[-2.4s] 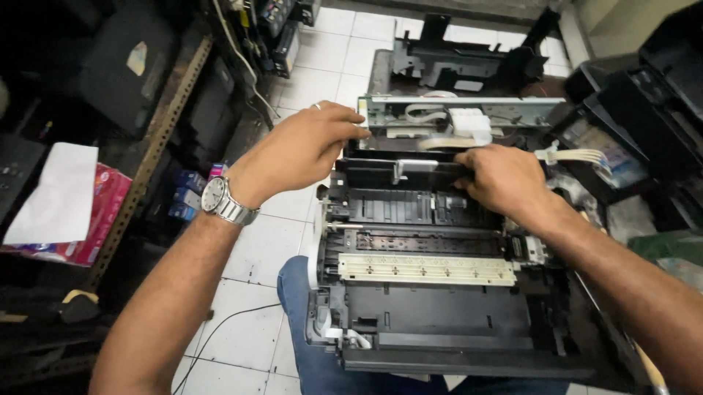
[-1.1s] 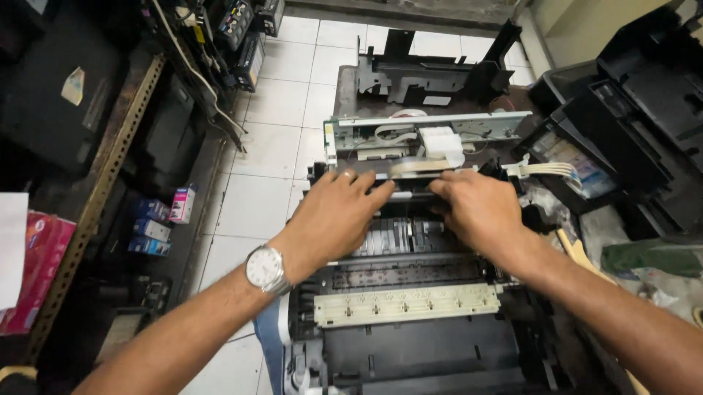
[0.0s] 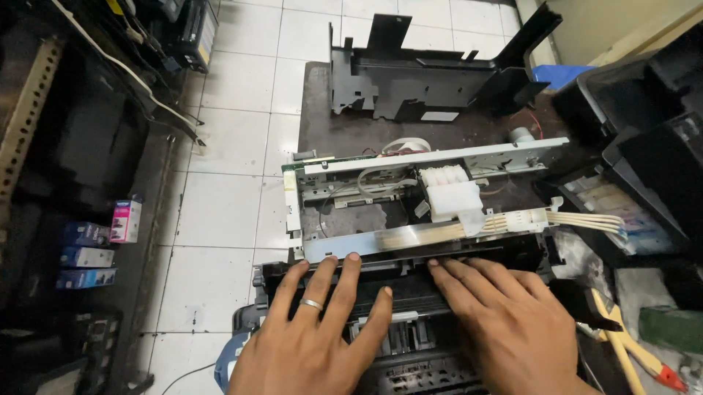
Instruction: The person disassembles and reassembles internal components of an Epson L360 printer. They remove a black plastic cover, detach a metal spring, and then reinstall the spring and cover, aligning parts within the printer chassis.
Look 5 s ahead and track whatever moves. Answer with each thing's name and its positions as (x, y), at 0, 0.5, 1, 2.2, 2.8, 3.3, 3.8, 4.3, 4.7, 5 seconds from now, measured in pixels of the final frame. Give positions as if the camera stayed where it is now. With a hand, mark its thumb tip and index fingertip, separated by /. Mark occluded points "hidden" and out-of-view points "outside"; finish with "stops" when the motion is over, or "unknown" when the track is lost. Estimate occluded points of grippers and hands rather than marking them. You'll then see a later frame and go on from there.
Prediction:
left hand: (372, 322)/(384, 291) (377, 328)/(386, 290) (385, 341)/(384, 291) (383, 332)/(383, 290) (400, 349)/(385, 287) (393, 342)/(383, 285) (400, 347)/(384, 284) (394, 338)/(383, 286) stops
right hand: (463, 316)/(434, 262) (470, 318)/(440, 265) (472, 323)/(443, 259) (471, 322)/(451, 269) (471, 315)/(452, 262) (465, 312)/(444, 262) (470, 313)/(441, 264) (471, 314)/(443, 263) stops

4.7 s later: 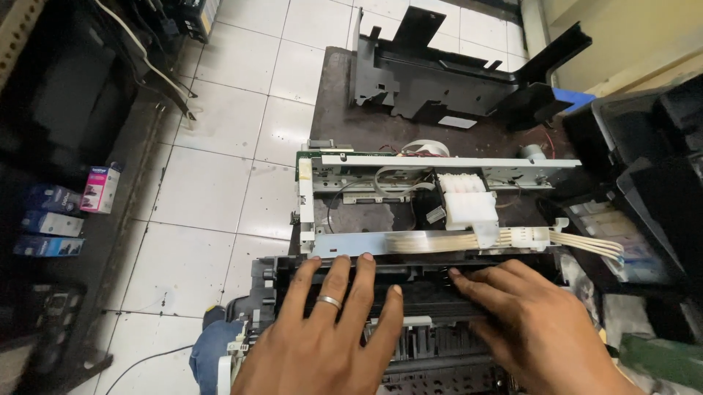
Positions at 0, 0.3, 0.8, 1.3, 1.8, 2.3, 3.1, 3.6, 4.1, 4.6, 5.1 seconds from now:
left hand: (404, 350)/(396, 292) (403, 346)/(394, 291) (406, 355)/(396, 288) (403, 351)/(395, 287) (409, 349)/(397, 284) (416, 357)/(400, 288) (410, 350)/(400, 291) (408, 358)/(401, 291) (392, 343)/(397, 284) (398, 349)/(396, 300) (399, 336)/(398, 303)
right hand: (468, 317)/(451, 274) (468, 320)/(451, 276) (469, 319)/(453, 273) (475, 319)/(466, 273) (475, 317)/(454, 273) (478, 323)/(448, 278) (476, 327)/(447, 272) (476, 330)/(449, 274) (472, 321)/(457, 282) (481, 337)/(456, 286) (488, 342)/(467, 298)

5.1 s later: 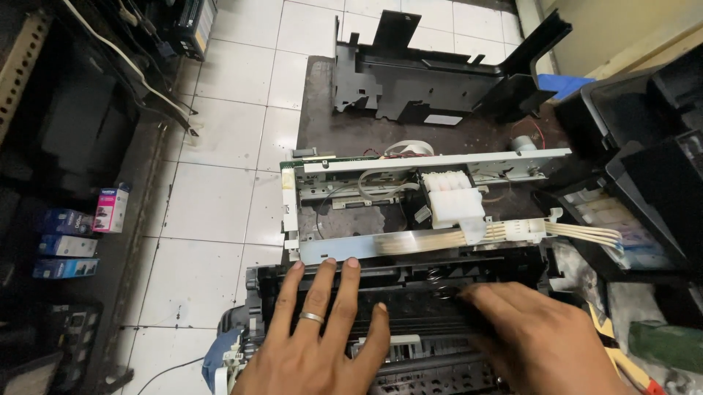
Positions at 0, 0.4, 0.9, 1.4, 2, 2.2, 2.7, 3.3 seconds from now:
black plastic paper-guide cover: (411, 315) (410, 313) (407, 295) (418, 287) (426, 315) (412, 296) (413, 294) (401, 292)
left hand: (389, 339)/(385, 306) (386, 339)/(383, 302) (337, 352)/(364, 297) (359, 319)/(375, 285) (415, 290)/(421, 276) (415, 285)/(418, 268) (415, 286)/(421, 265) (407, 283)/(407, 265)
right hand: (486, 339)/(462, 296) (494, 341)/(483, 302) (503, 318)/(481, 277) (503, 282)/(502, 291) (513, 289)/(506, 281) (685, 341)/(679, 310) (561, 331)/(568, 311) (551, 318)/(557, 300)

